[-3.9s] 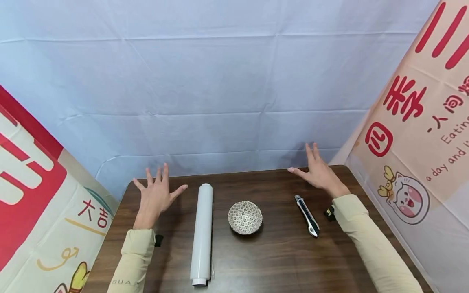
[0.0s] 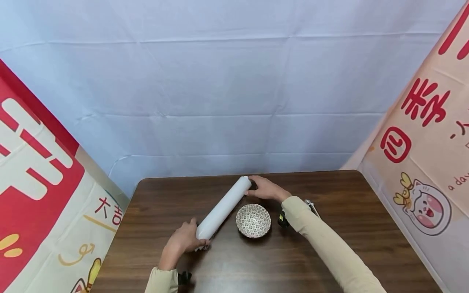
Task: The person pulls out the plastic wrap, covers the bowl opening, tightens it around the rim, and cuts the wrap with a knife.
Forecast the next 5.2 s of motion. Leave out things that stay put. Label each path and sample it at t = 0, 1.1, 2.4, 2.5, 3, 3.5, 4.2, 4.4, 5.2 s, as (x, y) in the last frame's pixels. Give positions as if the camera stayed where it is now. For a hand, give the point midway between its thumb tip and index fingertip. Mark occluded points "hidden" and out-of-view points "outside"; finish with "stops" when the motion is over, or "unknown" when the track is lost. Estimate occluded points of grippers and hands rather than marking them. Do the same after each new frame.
white roll of plastic wrap: (224, 208) (246, 195) stops
left hand: (208, 229) (221, 196) (222, 192) (224, 193) (221, 197) (222, 195) (221, 196) (220, 195) (224, 190)
right hand: (253, 184) (282, 192) (281, 193) (281, 195) (282, 195) (277, 191) (275, 186) stops

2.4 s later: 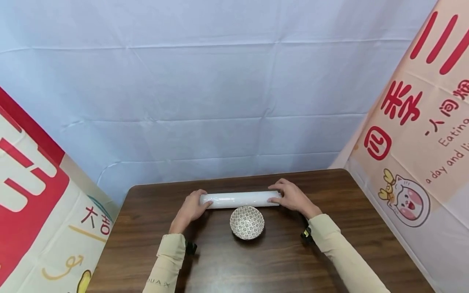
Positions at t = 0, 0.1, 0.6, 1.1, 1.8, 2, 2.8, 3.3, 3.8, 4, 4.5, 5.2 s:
right hand: (274, 195) (273, 197) (274, 197) (270, 193) (267, 188) (266, 188) (267, 188) (271, 196) (273, 193) (272, 194) (268, 193) (267, 194)

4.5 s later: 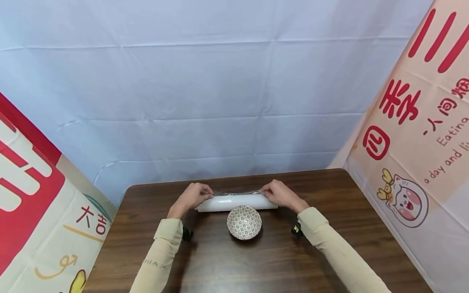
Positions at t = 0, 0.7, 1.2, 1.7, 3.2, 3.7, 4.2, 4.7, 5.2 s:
left hand: (218, 196) (218, 194) (216, 190) (215, 187) (216, 174) (217, 166) (216, 161) (217, 156) (216, 151)
right hand: (266, 193) (265, 193) (265, 190) (266, 186) (265, 174) (267, 168) (267, 162) (267, 156) (267, 150)

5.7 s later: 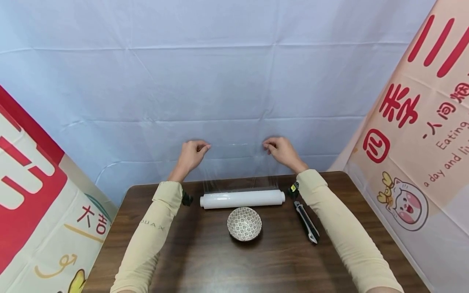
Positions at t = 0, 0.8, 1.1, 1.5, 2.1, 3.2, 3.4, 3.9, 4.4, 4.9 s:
white roll of plastic wrap: (243, 199) (242, 184) (243, 188) (243, 190) (243, 192) (244, 196) (246, 196) (240, 186) stops
left hand: (217, 146) (213, 126) (213, 121) (212, 111) (213, 115) (218, 104) (217, 102) (215, 120) (214, 155) (210, 183)
right hand: (268, 145) (271, 122) (273, 117) (273, 109) (278, 112) (281, 107) (279, 105) (282, 121) (286, 154) (284, 177)

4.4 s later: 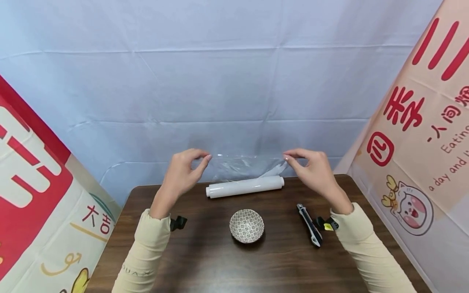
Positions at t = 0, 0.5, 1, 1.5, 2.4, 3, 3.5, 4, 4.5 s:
left hand: (217, 157) (213, 186) (213, 206) (209, 225) (213, 247) (216, 261) (219, 267) (221, 271) (221, 261)
right hand: (289, 157) (287, 180) (287, 202) (281, 223) (283, 243) (283, 252) (285, 255) (284, 258) (279, 265)

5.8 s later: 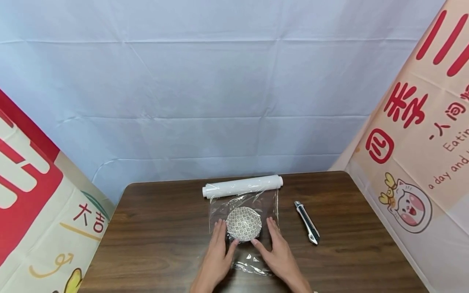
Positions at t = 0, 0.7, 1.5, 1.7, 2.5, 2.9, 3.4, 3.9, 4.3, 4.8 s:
left hand: (236, 230) (233, 242) (230, 221) (225, 220) (227, 220) (227, 220) (231, 219) (226, 217) (234, 222) (227, 220)
right hand: (266, 228) (266, 236) (269, 221) (271, 220) (275, 217) (272, 218) (267, 217) (269, 216) (262, 219) (267, 218)

